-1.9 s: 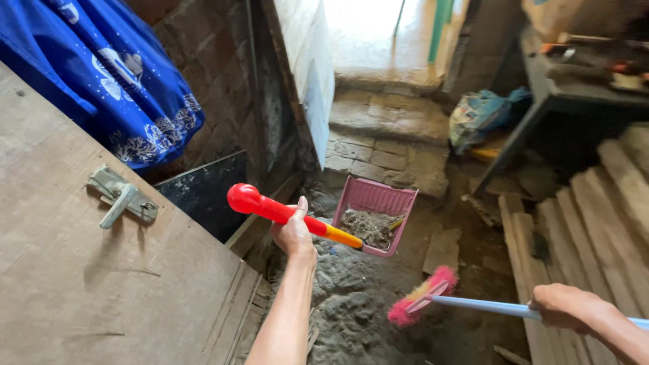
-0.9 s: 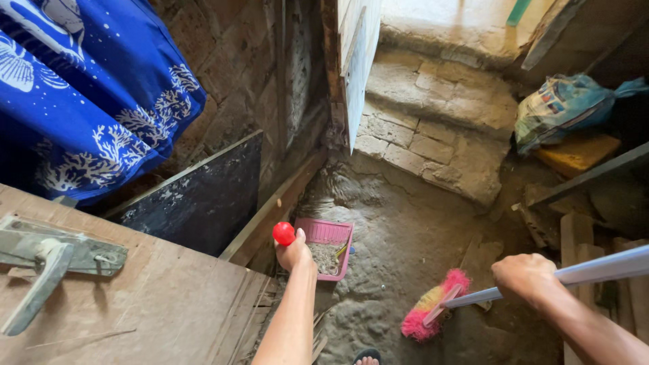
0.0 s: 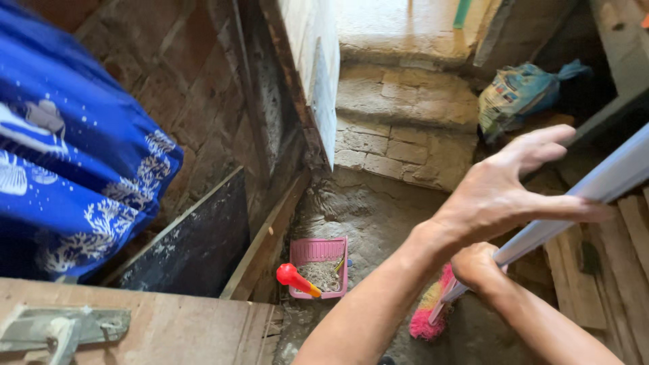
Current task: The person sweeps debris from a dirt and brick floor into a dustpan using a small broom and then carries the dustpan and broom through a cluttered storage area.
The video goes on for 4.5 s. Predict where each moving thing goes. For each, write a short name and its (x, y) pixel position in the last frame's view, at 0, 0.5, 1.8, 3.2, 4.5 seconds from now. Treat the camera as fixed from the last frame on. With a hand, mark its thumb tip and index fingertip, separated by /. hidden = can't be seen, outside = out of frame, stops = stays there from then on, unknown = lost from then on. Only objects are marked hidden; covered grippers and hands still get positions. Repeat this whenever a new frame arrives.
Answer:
pink broom with blue handle: (502, 259) (512, 255) outside outside hidden
left hand: (599, 215)/(560, 135) (638, 169)/(625, 158) unknown
right hand: (466, 265)/(466, 261) (474, 305)/(460, 287) outside outside unknown

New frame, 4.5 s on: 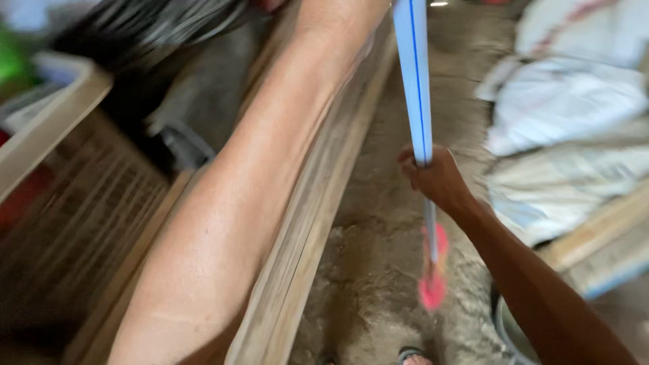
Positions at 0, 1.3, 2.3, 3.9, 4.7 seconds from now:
pink broom with blue handle: (424, 152) (516, 108) (464, 66) (487, 53) outside
left hand: outside/(457, 5) outside outside unknown
right hand: (403, 163)/(401, 160) (480, 132)/(485, 129) (417, 125)/(416, 109) (469, 65)/(474, 55) (475, 22)/(477, 16)

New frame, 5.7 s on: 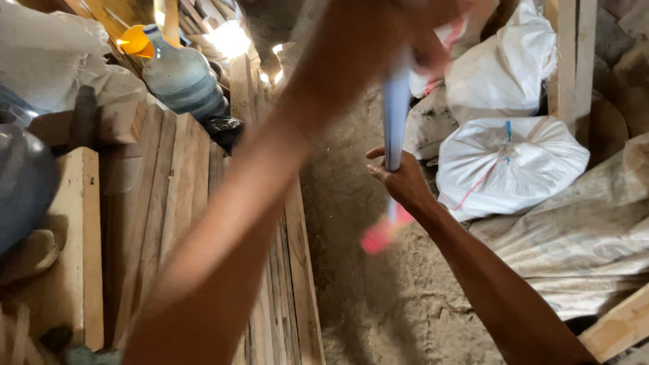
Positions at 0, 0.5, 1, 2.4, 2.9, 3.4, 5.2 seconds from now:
pink broom with blue handle: (392, 157) (403, 129) (350, 140) (380, 98) (336, 112) (344, 143) (376, 232)
thin white string: hidden hidden hidden (432, 228) (432, 228) (432, 228) (426, 246)
left hand: (464, 90)/(451, 92) (455, 34)/(449, 39) outside (417, 16)/(403, 12) (323, 13)/(305, 25) (353, 136)/(345, 145) (362, 171)/(356, 177)
right hand: (374, 172)/(374, 163) (376, 154)/(373, 151) (350, 222)/(333, 223) (363, 141)/(353, 139) (313, 112)/(302, 106) (425, 224)/(421, 220) (447, 243)/(441, 242)

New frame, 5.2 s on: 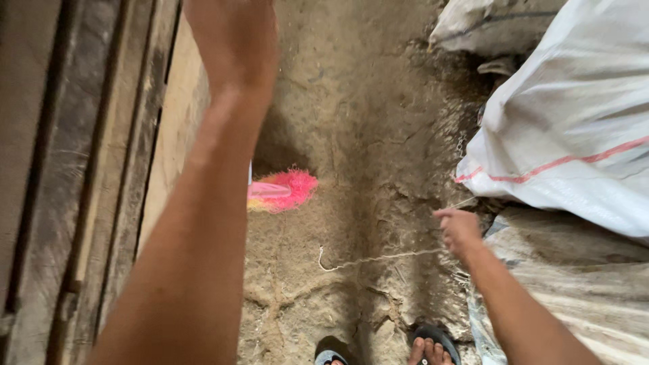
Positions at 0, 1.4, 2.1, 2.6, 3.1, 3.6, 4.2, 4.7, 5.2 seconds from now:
right hand: (443, 221)/(434, 215) outside unknown

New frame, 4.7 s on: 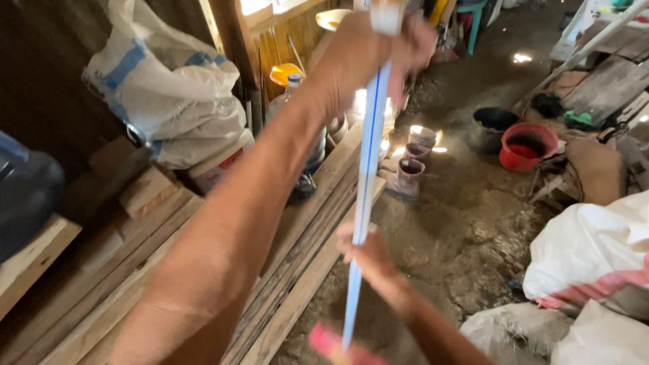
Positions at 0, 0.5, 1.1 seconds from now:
pink broom with blue handle: (363, 208) (428, 205) (433, 175)
left hand: (420, 51)/(424, 48) (523, 142)/(534, 132) (541, 53)/(542, 44)
right hand: (342, 243)/(341, 236) (394, 224)/(397, 215) (401, 195)/(402, 190)

